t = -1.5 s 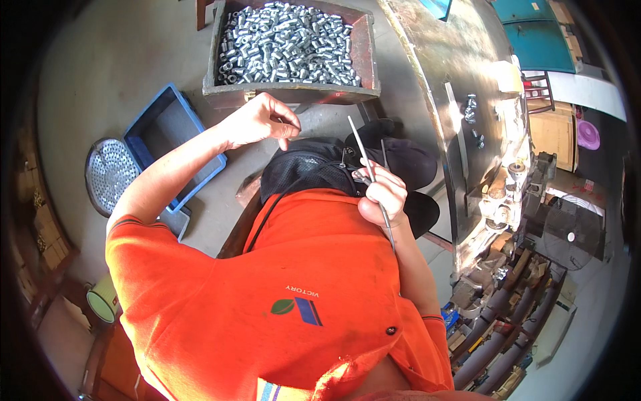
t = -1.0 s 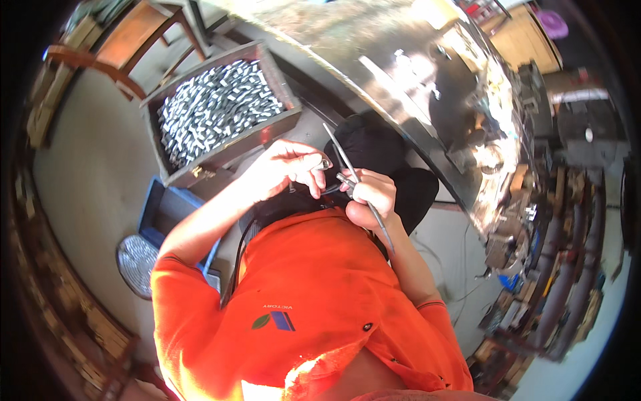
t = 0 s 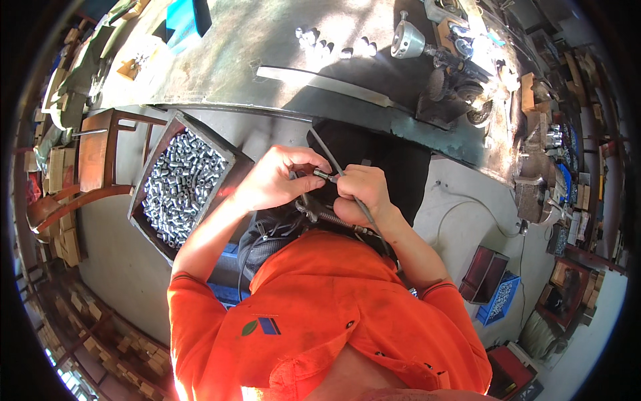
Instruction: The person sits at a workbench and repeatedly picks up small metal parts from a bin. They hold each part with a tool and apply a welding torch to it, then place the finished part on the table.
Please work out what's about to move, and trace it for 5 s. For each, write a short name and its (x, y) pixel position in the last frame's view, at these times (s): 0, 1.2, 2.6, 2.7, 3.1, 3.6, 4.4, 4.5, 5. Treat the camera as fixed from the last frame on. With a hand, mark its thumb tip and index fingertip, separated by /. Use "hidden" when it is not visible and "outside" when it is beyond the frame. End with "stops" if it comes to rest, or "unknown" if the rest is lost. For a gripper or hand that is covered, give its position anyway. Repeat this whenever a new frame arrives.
long round metal file held with a short steel tool: (351, 190) (368, 206) (402, 195) (405, 195) (401, 195) (382, 194) (380, 205) (376, 205) (369, 207)
small silver elbow fitting: (320, 174) (292, 154) hidden hidden hidden (334, 27) stops
small silver elbow fitting: hidden hidden hidden hidden hidden hidden (183, 150) (193, 152) (314, 181)
left hand: (323, 182)/(330, 171) (300, 152)/(302, 144) (338, 48)/(347, 41) (335, 47)/(344, 40) (281, 57)/(284, 45) (187, 164)/(187, 154) (188, 156)/(186, 151) (203, 153)/(203, 146) (300, 176)/(318, 173)
right hand: (343, 198)/(356, 197) (362, 213)/(380, 222) (389, 202)/(403, 214) (394, 200)/(404, 215) (390, 198)/(401, 213) (376, 192)/(388, 212) (370, 204)/(382, 220) (366, 206)/(381, 218) (359, 214)/(375, 216)

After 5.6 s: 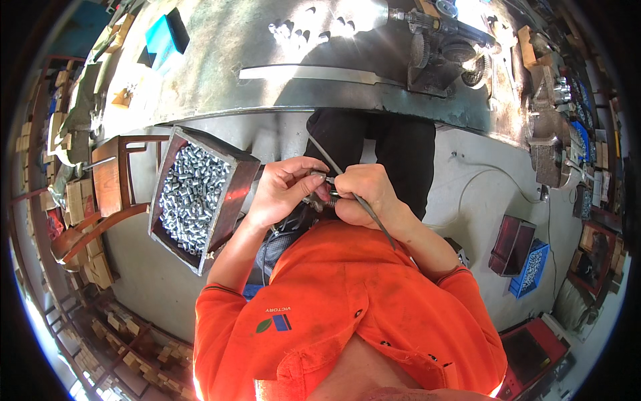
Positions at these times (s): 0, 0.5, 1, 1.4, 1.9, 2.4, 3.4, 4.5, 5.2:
long round metal file held with a short steel tool: (354, 191) (379, 187) (367, 207) (361, 176) (380, 183) (388, 178) (374, 186) (367, 182) (376, 194)
small silver elbow fitting: (319, 177) (300, 159) (297, 165) (282, 141) hidden hidden hidden hidden hidden
small silver elbow fitting: hidden hidden hidden hidden hidden hidden hidden (338, 170) (296, 143)
left hand: (321, 179)/(327, 171) (305, 166)/(306, 153) (298, 165)/(299, 153) (288, 141)/(286, 131) (313, 29)/(315, 22) (216, 104)/(212, 94) (210, 166)/(203, 169) (334, 163)/(341, 161) (303, 149)/(300, 136)
right hand: (343, 196)/(357, 197) (368, 190)/(385, 198) (363, 215)/(379, 217) (354, 181)/(371, 189) (369, 188)/(384, 197) (382, 179)/(391, 195) (367, 191)/(378, 202) (358, 191)/(371, 191) (368, 199)/(394, 210)

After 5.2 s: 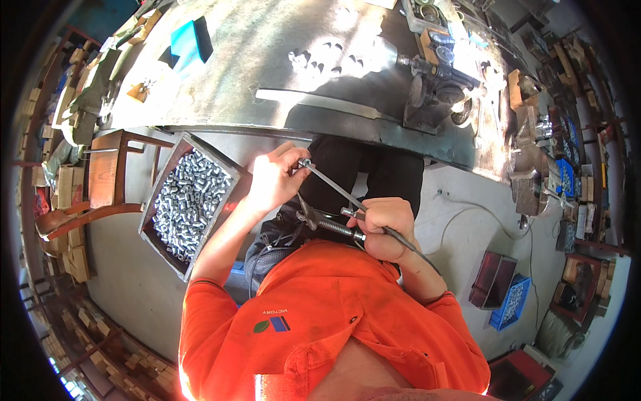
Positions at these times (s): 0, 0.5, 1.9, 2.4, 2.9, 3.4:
long round metal file held with a short steel tool: (371, 215) (368, 206) (379, 203) (362, 202) (364, 204) (360, 207)
small silver elbow fitting: (301, 164) (328, 183) hidden hidden hidden hidden
left hand: (307, 171)/(306, 159) (323, 181)/(326, 169) (274, 92)/(276, 85) (201, 204)/(197, 204) (201, 211)/(195, 208) (193, 212)/(190, 212)
right hand: (363, 218)/(386, 229) (343, 203)/(351, 204) (365, 209)/(378, 220) (349, 209)/(364, 219) stops

